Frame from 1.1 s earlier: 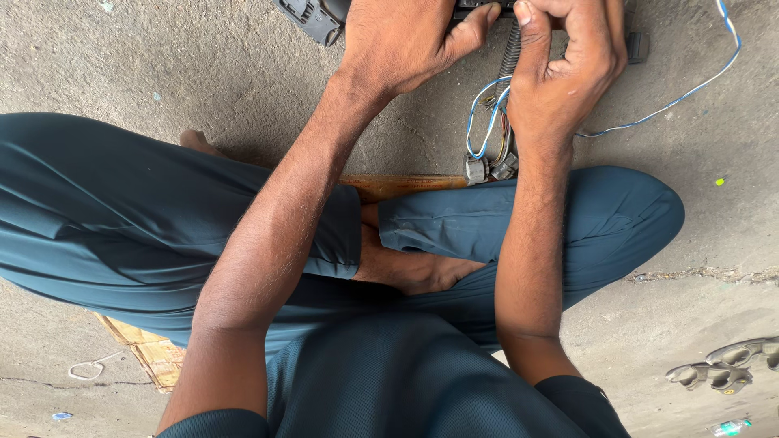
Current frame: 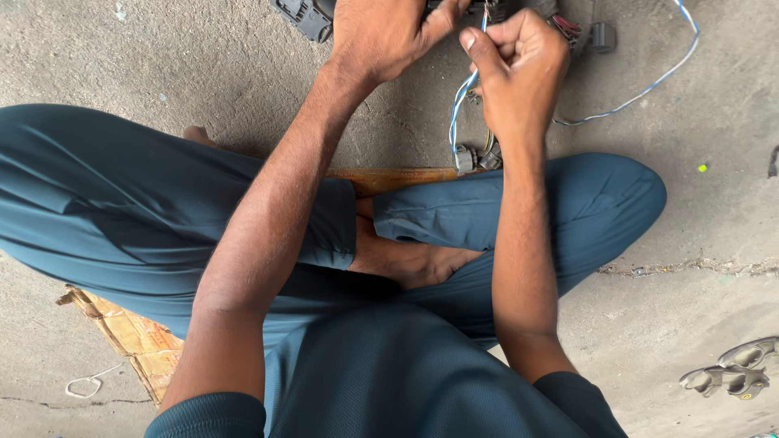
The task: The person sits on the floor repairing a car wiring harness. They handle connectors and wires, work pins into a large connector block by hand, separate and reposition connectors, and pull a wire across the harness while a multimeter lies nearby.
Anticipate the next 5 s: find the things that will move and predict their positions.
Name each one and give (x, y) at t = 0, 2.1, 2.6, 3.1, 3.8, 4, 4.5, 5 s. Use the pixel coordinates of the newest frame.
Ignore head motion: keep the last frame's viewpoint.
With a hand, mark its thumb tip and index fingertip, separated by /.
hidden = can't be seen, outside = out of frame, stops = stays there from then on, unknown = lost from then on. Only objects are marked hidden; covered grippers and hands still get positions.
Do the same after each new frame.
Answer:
large black multi-pin connector with purple latch: (453, 4) hidden hidden outside outside outside outside outside
blue and white twisted wire: (466, 88) (473, 87) (466, 91) (456, 85) (443, 79) (442, 73) (441, 63) (449, 73)
right hand: (466, 33)/(484, 44) outside outside outside outside outside outside outside

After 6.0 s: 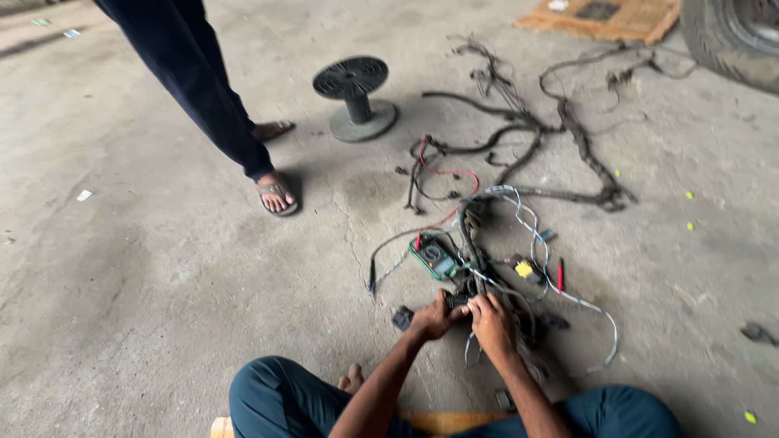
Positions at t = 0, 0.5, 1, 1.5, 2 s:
large black multi-pin connector with purple latch: (458, 303) (463, 307) (474, 307) stops
left hand: (475, 308)/(446, 292) (475, 319)/(446, 299) (486, 318)/(454, 294) (485, 320)/(456, 303) (486, 323)/(456, 305)

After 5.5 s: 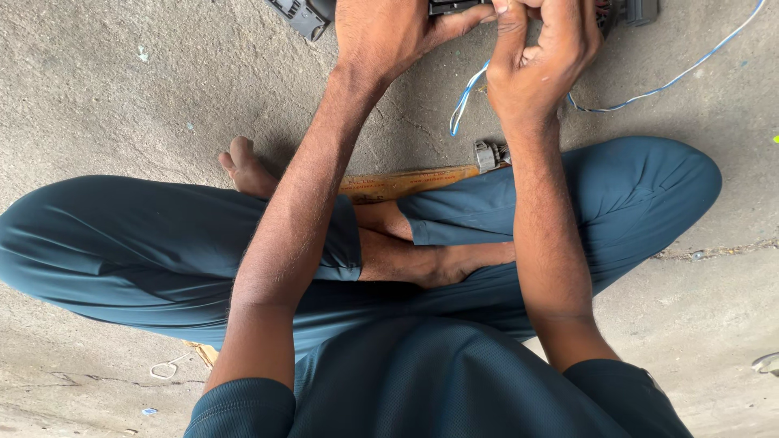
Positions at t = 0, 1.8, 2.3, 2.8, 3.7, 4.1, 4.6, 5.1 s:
large black multi-pin connector with purple latch: hidden outside (472, 16) stops
blue and white twisted wire: (467, 95) (481, 63) (464, 139) (450, 146) (403, 157) (398, 156) (403, 154) (424, 141)
right hand: outside/(520, 3) outside (492, 119)/(491, 114) (463, 131)/(458, 123) (418, 173)/(416, 172) (417, 165)/(413, 165) (429, 159)/(425, 157) (451, 132)/(444, 129)

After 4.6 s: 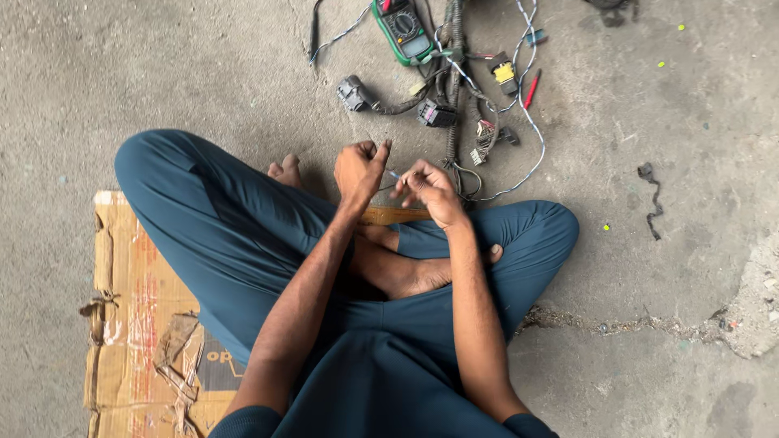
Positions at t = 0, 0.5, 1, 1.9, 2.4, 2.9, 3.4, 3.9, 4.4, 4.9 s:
blue and white twisted wire: (397, 176) (419, 133) (417, 110) (401, 141) (400, 147) (404, 138) (424, 165) (581, 164) (539, 182) (573, 182)
left hand: (390, 142)/(372, 170) (414, 169)/(412, 166) (411, 158)/(413, 155) (406, 152)/(399, 153) (411, 160)/(405, 161) (410, 161)/(404, 161) (398, 144)/(393, 142) (412, 35)/(409, 39) (440, 162)/(429, 163) (411, 89)/(408, 99)
right hand: (414, 175)/(410, 180) (427, 164)/(422, 168) (423, 161)/(421, 158) (414, 162)/(419, 156) (420, 163)/(421, 160) (423, 166)/(423, 167) (413, 174)/(417, 174) (483, 152)/(496, 147) (447, 169)/(455, 155) (498, 160)/(495, 155)

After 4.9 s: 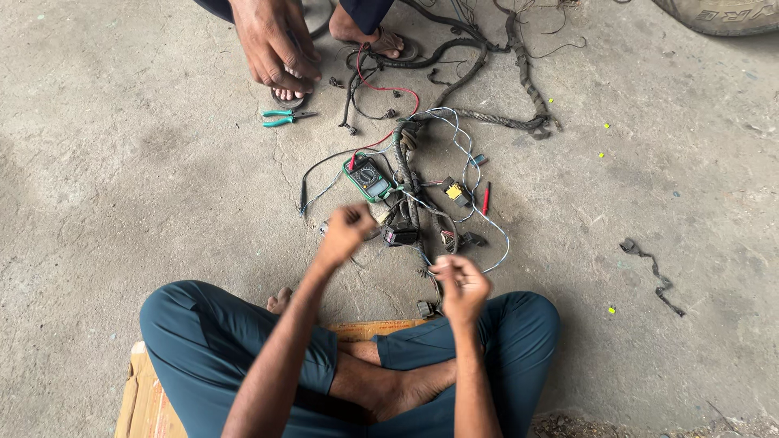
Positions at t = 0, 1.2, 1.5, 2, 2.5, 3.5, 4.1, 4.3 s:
grey and black multi-pin connector: (326, 226) (326, 226) (326, 226) (338, 234) (349, 253) (380, 267) (373, 269) (368, 263)
blue and white twisted wire: (438, 265) (427, 224) (391, 191) (391, 191) (391, 191) (391, 191) hidden hidden
left hand: (364, 220)/(363, 227) (330, 146)/(333, 144) (334, 252)/(323, 232) (347, 255)/(334, 216) (358, 263)/(340, 247) (370, 249)/(387, 277) (382, 258)/(370, 273) (382, 268)/(357, 271)
right hand: (448, 261)/(447, 257) (453, 254)/(453, 255) (419, 271)/(425, 271) (421, 273)/(429, 274) (437, 265)/(465, 233) (380, 270)/(394, 247) (374, 273)/(380, 272) (443, 262)/(448, 261)

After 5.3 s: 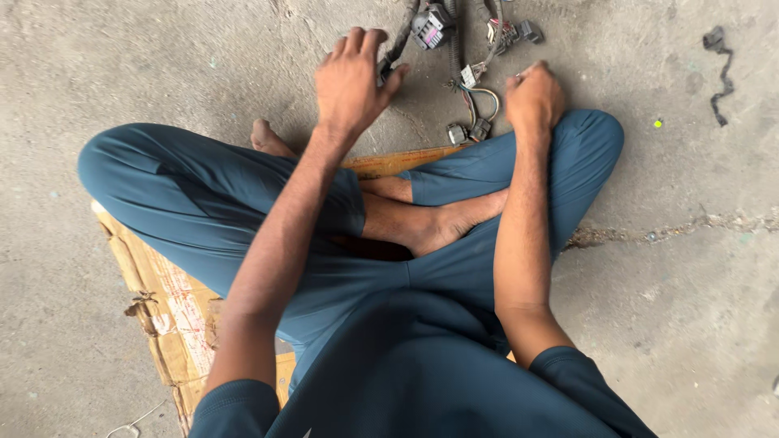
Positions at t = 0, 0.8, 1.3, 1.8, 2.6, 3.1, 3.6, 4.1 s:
large black multi-pin connector with purple latch: (433, 27) (437, 22) (440, 9) (439, 5) (437, 19) (437, 22) (439, 21) (440, 28)
thin metal pin: (526, 72) (465, 46) (446, 37) (449, 40) (444, 34) (447, 41) stops
left hand: (401, 71)/(379, 42) (433, 61)/(425, 13) (439, 47)/(416, 12) (445, 41)/(420, 7) (439, 54)/(420, 16) (439, 57)/(420, 22) (441, 53)/(422, 20) (440, 59)/(421, 27)
right hand: (508, 81)/(519, 81) (477, 51)/(471, 38) (457, 40)/(459, 31) (458, 40)/(460, 30) (450, 41)/(452, 24) (454, 41)/(455, 39) stops

